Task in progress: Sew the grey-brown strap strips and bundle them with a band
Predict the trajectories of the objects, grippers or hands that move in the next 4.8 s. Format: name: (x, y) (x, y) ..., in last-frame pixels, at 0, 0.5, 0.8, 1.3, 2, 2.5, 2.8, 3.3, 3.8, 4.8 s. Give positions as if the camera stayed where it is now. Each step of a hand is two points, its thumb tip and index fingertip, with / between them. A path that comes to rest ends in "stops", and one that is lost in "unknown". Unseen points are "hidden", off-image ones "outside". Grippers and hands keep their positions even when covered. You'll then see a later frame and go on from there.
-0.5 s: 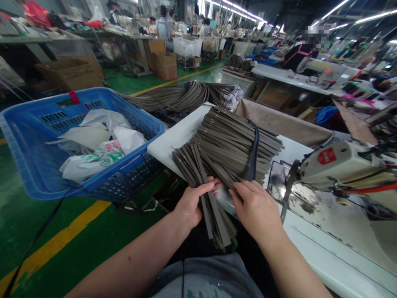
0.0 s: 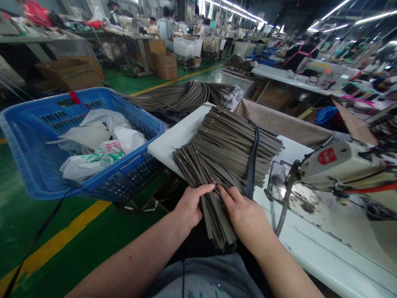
right hand: (229, 201)/(219, 186) (227, 193)/(226, 185) (227, 193)/(229, 177) (233, 185)/(231, 177) (231, 187)/(228, 186) (222, 190)/(221, 192) (222, 194)/(219, 193) (225, 189)/(223, 191) (222, 191)/(225, 189) (225, 199)/(224, 197)

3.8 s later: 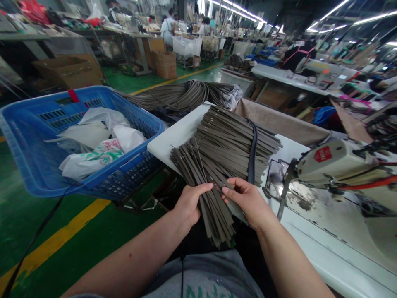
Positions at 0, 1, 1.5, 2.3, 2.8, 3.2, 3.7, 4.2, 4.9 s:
left hand: (214, 185)/(215, 183) (211, 186)/(209, 184) (205, 185)/(208, 176) (209, 182)/(208, 179) (211, 183)/(209, 179) (211, 183)/(210, 178) (209, 185)/(209, 185) (209, 185)/(210, 184) (212, 183)/(212, 179)
right hand: (221, 188)/(224, 187) (224, 196)/(223, 195) (224, 206)/(216, 187) (236, 183)/(232, 176) (229, 189)/(227, 183) (223, 194)/(222, 192) (218, 197)/(214, 195) (215, 197)/(215, 189) (209, 215)/(215, 183)

